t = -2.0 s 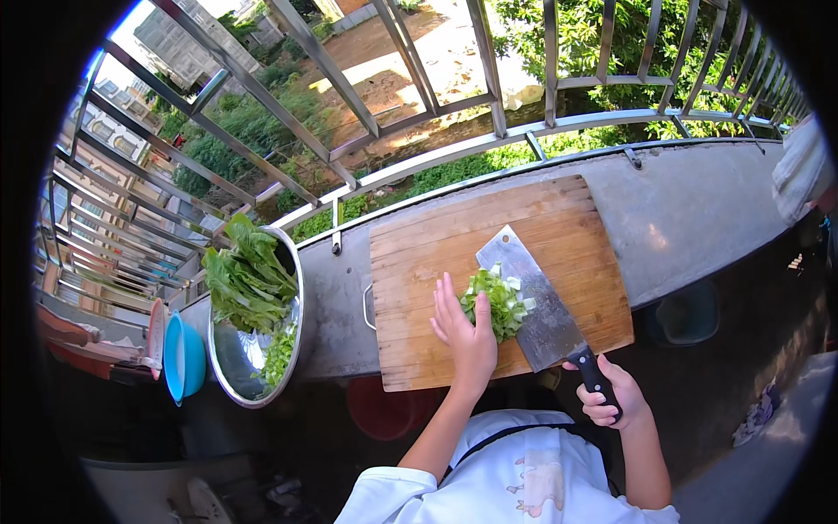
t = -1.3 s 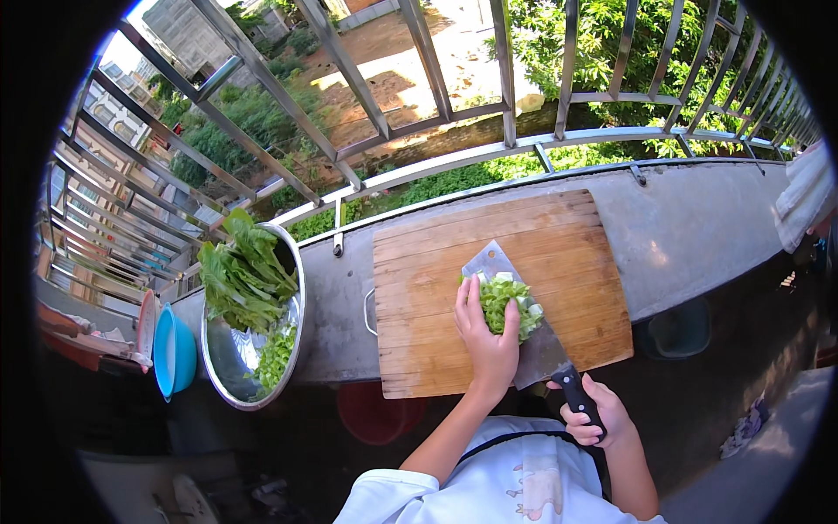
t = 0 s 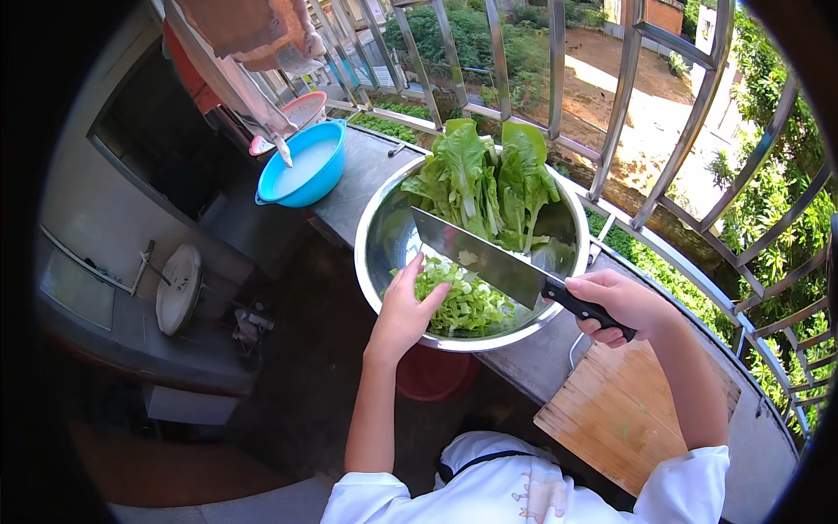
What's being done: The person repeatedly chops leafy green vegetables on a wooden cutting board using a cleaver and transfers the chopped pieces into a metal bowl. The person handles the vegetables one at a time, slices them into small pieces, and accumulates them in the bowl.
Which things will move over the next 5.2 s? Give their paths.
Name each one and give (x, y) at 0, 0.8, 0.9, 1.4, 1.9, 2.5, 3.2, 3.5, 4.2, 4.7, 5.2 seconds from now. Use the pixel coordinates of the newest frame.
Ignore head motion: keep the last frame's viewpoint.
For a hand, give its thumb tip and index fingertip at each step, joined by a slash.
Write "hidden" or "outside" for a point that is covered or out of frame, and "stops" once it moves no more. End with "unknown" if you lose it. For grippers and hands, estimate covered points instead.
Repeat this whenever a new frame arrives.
black-handled cleaver: (511, 272) (551, 229) (615, 220) (722, 317) (722, 341) (723, 360) (724, 379) (727, 386) (738, 447) (724, 484) (718, 483)
bunch of green leaves: (524, 183) (524, 183) (524, 183) (524, 183) (524, 183) (524, 183) (529, 174) (518, 160) (750, 330) (640, 416) (654, 403)
left hand: (448, 285)/(417, 253) (435, 301)/(444, 279) (430, 262)/(442, 243) (472, 205)/(498, 204) (451, 211)/(480, 197) (463, 174)/(482, 170) (516, 220)/(515, 219) (510, 202)/(516, 201) (733, 278)/(736, 266) (669, 399)/(680, 380) (613, 415)/(642, 408)
right hand: (568, 281)/(555, 304) (633, 248)/(591, 276) (697, 265)/(653, 282) (759, 390)/(729, 384) (750, 425)/(724, 411) unknown

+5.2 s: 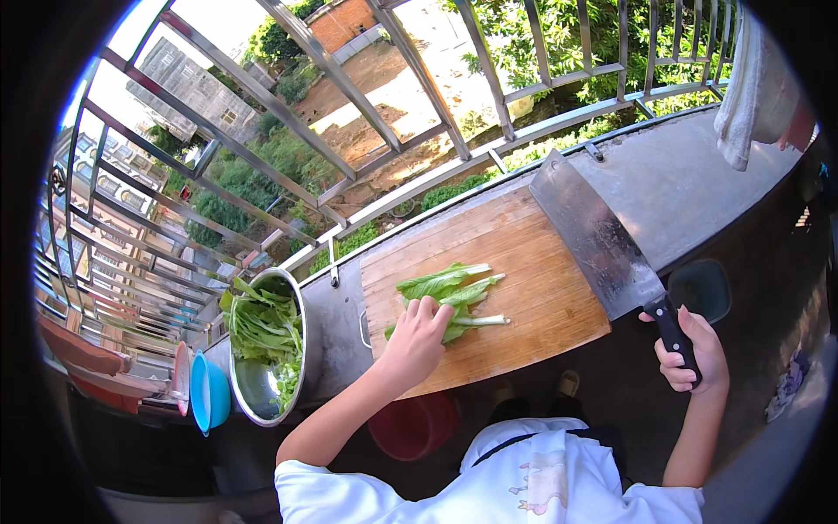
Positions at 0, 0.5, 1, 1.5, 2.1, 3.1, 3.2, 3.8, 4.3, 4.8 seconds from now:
black-handled cleaver: (611, 255) (605, 260) (613, 233) (621, 217) (628, 228) (571, 277) (569, 282) (544, 296) (532, 306) (525, 317)
bunch of green leaves: (448, 301) (445, 316) (450, 320) (450, 320) (450, 320) (448, 315) (449, 314) (451, 317) (458, 326) (456, 327)
small green leaf stalk: hidden hidden (296, 322) (294, 325) (316, 312) (489, 303) (491, 303) hidden hidden hidden
left hand: (440, 341)/(449, 313) (491, 306)/(488, 274) (287, 316)/(293, 308) (297, 338)/(287, 342) (316, 322)/(310, 312) (496, 323)/(497, 277) (494, 321)/(488, 274) (490, 317)/(482, 282) (505, 331)/(490, 296) (503, 334)/(488, 295)
right hand: (687, 299)/(645, 314) (681, 304)/(638, 319) (689, 276)/(651, 280) (690, 273)/(657, 266) (690, 297)/(655, 285) (637, 316)/(596, 330) (631, 319)/(594, 334) (583, 339)/(565, 348) (566, 362)/(553, 361) (561, 392)/(553, 381)

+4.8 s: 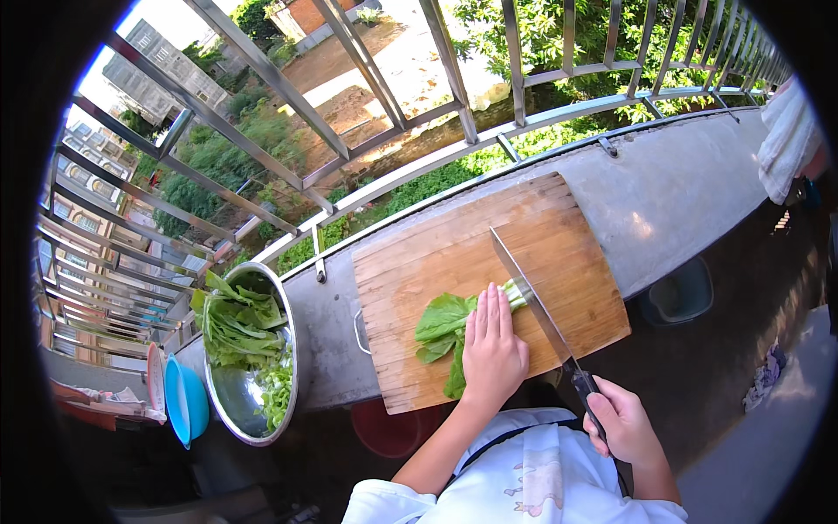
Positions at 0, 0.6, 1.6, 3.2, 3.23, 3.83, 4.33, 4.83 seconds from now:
black-handled cleaver: (546, 320) (522, 295) (535, 315) (522, 306) (519, 294) (533, 250) (543, 270) (542, 327)
bunch of green leaves: (462, 327) (464, 330) (465, 329) (467, 330) (467, 330) (485, 307) (475, 316) (467, 331)
left hand: (515, 335)/(499, 294) (515, 341)/(502, 295) (513, 343)/(498, 295) (516, 343)/(503, 297) (516, 342)/(503, 296) (527, 301)/(507, 274) (520, 323)/(498, 292) (505, 343)/(494, 307)
right hand: (588, 397)/(574, 384) (557, 358)/(545, 355) (575, 385)/(560, 375) (562, 370)/(546, 368) (558, 360)/(542, 359) (603, 273)/(584, 284) (614, 317)/(590, 323) (590, 401)/(573, 386)

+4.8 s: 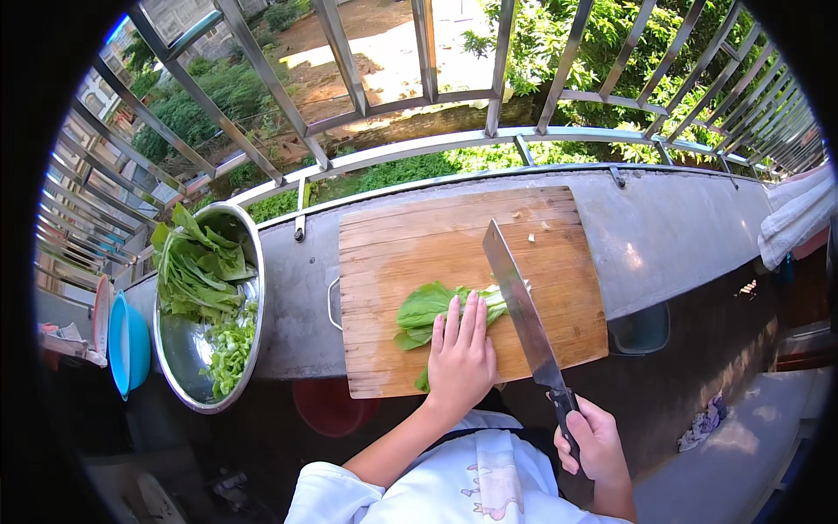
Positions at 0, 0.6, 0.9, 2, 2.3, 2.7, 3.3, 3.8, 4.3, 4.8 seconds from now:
black-handled cleaver: (530, 331) (490, 288) (494, 264) (480, 261) (494, 287) (501, 330) (474, 289) (496, 295) (497, 332) (482, 334)
left hand: (484, 340)/(481, 302) (485, 343)/(478, 305) (481, 343)/(477, 302) (480, 345)/(477, 304) (471, 346)/(464, 306) (469, 350)/(466, 306) stops
right hand: (568, 412)/(550, 395) (523, 363)/(509, 356) (528, 323)/(510, 317) (508, 317)/(489, 317) (530, 361)/(511, 347) (532, 414)/(519, 399) (503, 366)/(492, 352) (536, 368)/(514, 358) (535, 419)/(518, 403) (516, 419)/(508, 403)

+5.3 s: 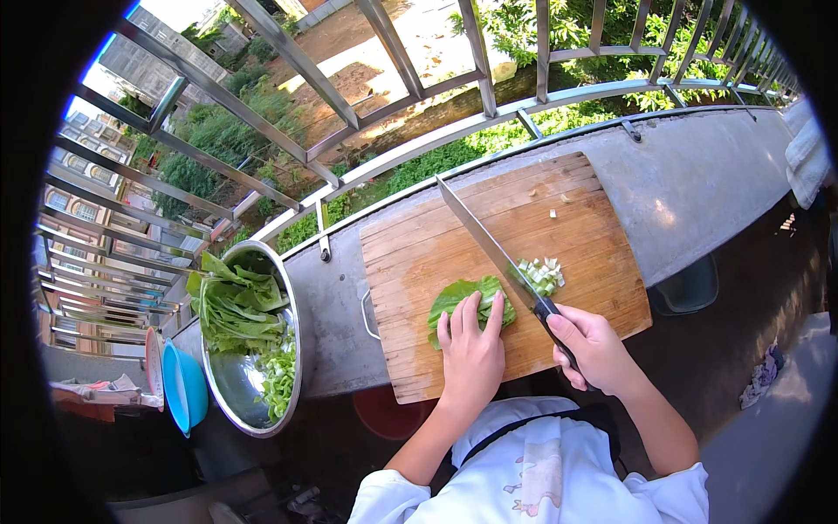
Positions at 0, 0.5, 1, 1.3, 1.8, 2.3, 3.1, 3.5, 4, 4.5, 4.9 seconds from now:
black-handled cleaver: (505, 265) (538, 292) (530, 323) (521, 327) (485, 264) (518, 302) (470, 262) (506, 295) (508, 318) (486, 277) (506, 313)
left hand: (491, 336)/(497, 294) (492, 326)/(485, 292) (501, 334)/(487, 297) (498, 334)/(486, 299) (501, 333)/(487, 299) (498, 339)/(484, 299) (502, 338)/(486, 300) (498, 340)/(479, 304) stops
right hand: (552, 317)/(534, 321) (591, 378)/(571, 360) (586, 413)/(570, 391) (570, 413)/(562, 393) (533, 314)/(519, 313) (573, 380)/(557, 365) (516, 313)/(503, 317) (560, 363)/(544, 353) (555, 389)/(542, 373) (530, 327)/(515, 325) (562, 387)/(546, 372)

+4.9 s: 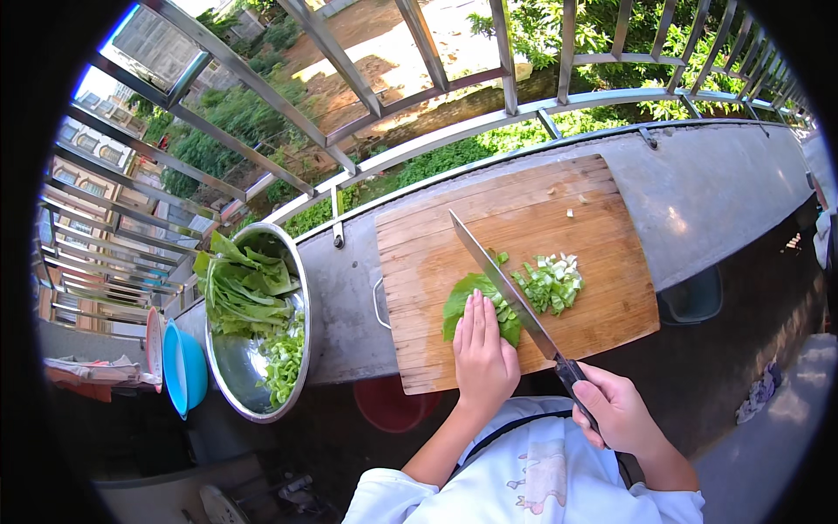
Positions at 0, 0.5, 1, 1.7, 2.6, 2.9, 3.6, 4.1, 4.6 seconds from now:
black-handled cleaver: (521, 308) (491, 301) (507, 269) (532, 290) (519, 329) (482, 279) (508, 316) (484, 311) (502, 278)
left hand: (501, 341)/(487, 298) (508, 341)/(490, 304) (493, 334)/(488, 298) (480, 319)/(474, 293) (499, 343)/(483, 304) (501, 345)/(484, 303) (499, 348)/(481, 307) (504, 350)/(486, 314) (494, 350)/(480, 312)
right hand: (573, 384)/(556, 370) (530, 372)/(521, 362) (549, 320)/(533, 323) (583, 371)/(565, 355) (566, 399)/(554, 387) (528, 337)/(514, 339) (563, 389)/(547, 374) (527, 379)/(523, 368) (546, 337)/(531, 334)

